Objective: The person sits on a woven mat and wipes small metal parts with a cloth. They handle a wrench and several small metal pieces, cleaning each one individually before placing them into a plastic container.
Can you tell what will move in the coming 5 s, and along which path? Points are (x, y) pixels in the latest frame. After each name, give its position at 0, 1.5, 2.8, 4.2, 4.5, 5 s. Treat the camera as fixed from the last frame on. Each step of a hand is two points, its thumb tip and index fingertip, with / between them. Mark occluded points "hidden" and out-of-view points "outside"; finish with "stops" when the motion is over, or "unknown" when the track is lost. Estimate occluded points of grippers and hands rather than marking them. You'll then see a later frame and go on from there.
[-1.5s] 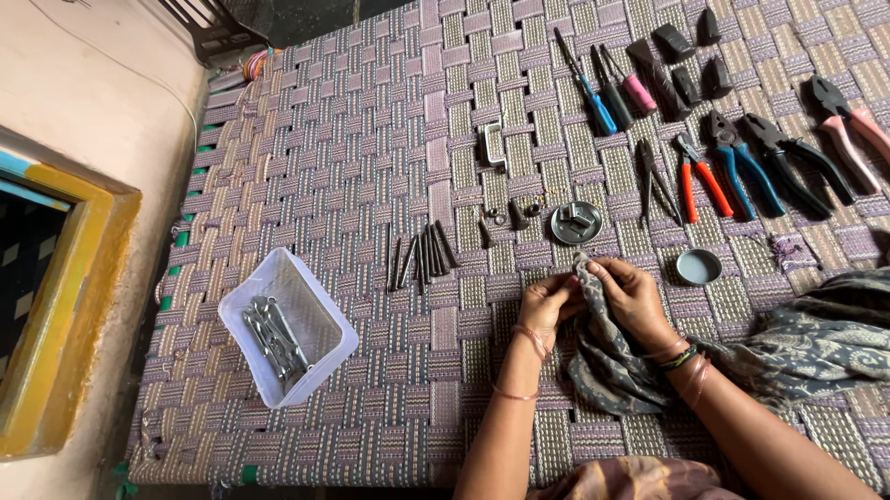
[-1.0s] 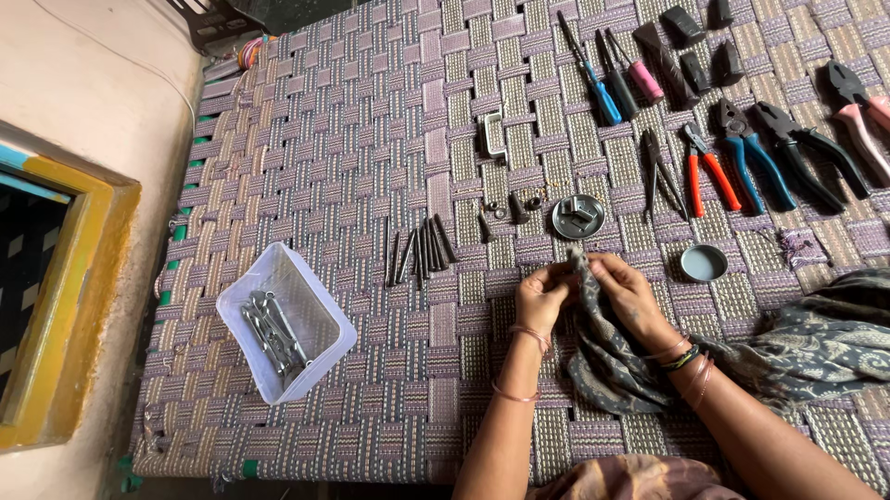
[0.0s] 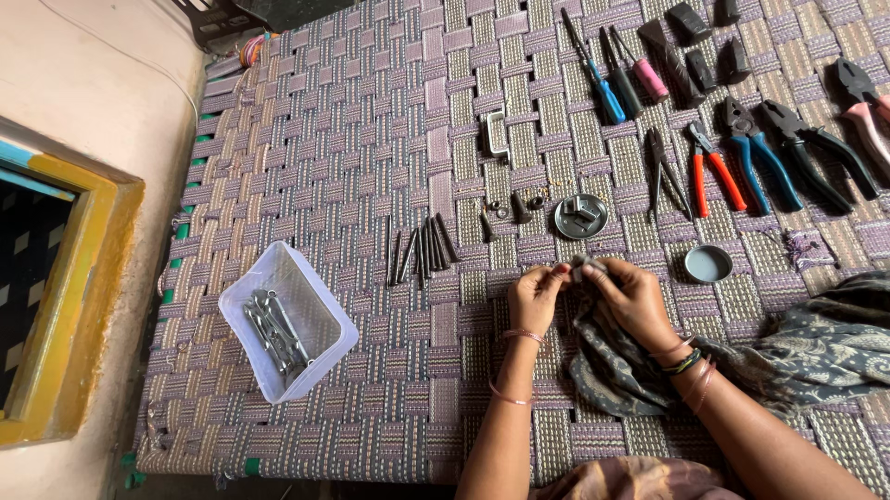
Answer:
short steel socket: (577, 274) (589, 282) (427, 287) (442, 319) stops
left hand: (569, 266)/(567, 279) (582, 283)/(581, 281) (412, 293)/(414, 287) (553, 217)/(555, 205) (556, 273)/(558, 260) (556, 277)/(560, 267)
right hand: (591, 276)/(588, 265) (586, 264)/(600, 288) (572, 273)/(585, 283) (586, 266)/(585, 259) (576, 277)/(571, 252) (581, 284)/(576, 263)

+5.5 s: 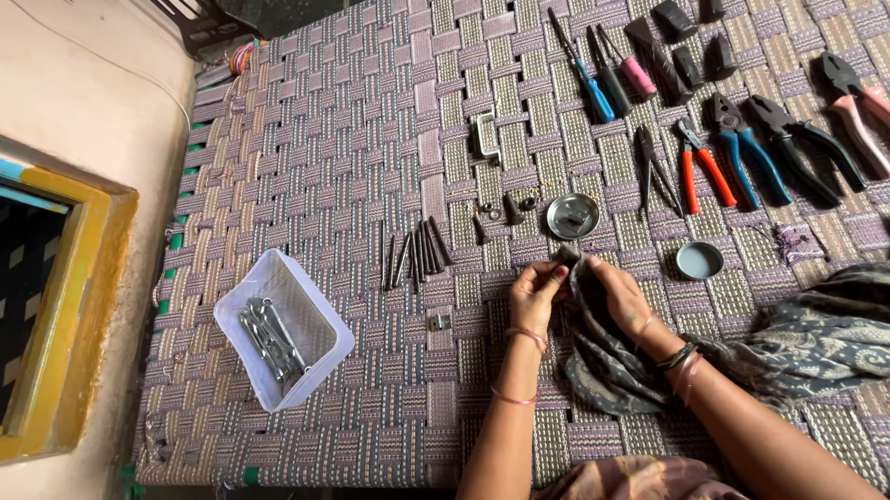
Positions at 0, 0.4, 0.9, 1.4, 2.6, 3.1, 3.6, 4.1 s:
left hand: (562, 271)/(558, 270) (576, 282)/(576, 273) (555, 267)/(558, 269) (558, 270)/(560, 261) (557, 268)/(552, 271) (559, 265)/(560, 274) (558, 264)/(561, 273) (576, 283)/(576, 287)
right hand: (594, 263)/(577, 263) (588, 267)/(582, 268) (581, 278)/(567, 265) (580, 270)/(584, 278) (574, 270)/(565, 268) (580, 262)/(583, 277) (586, 259)/(570, 260) (588, 260)/(586, 254)

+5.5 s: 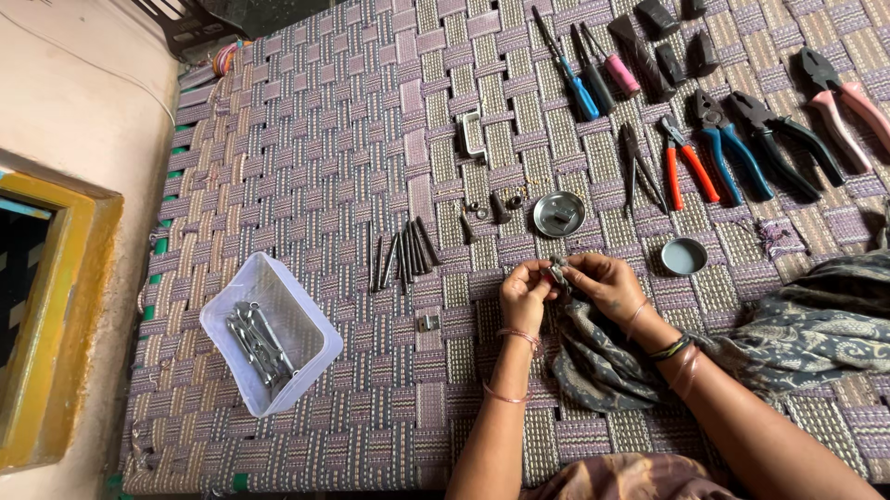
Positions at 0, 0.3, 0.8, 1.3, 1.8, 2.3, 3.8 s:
right hand: (570, 273)/(563, 264) (565, 271)/(568, 275) (562, 267)/(565, 270) (563, 271)/(563, 279) (557, 275)/(565, 284) (560, 273)/(557, 273) (565, 278)/(565, 271)

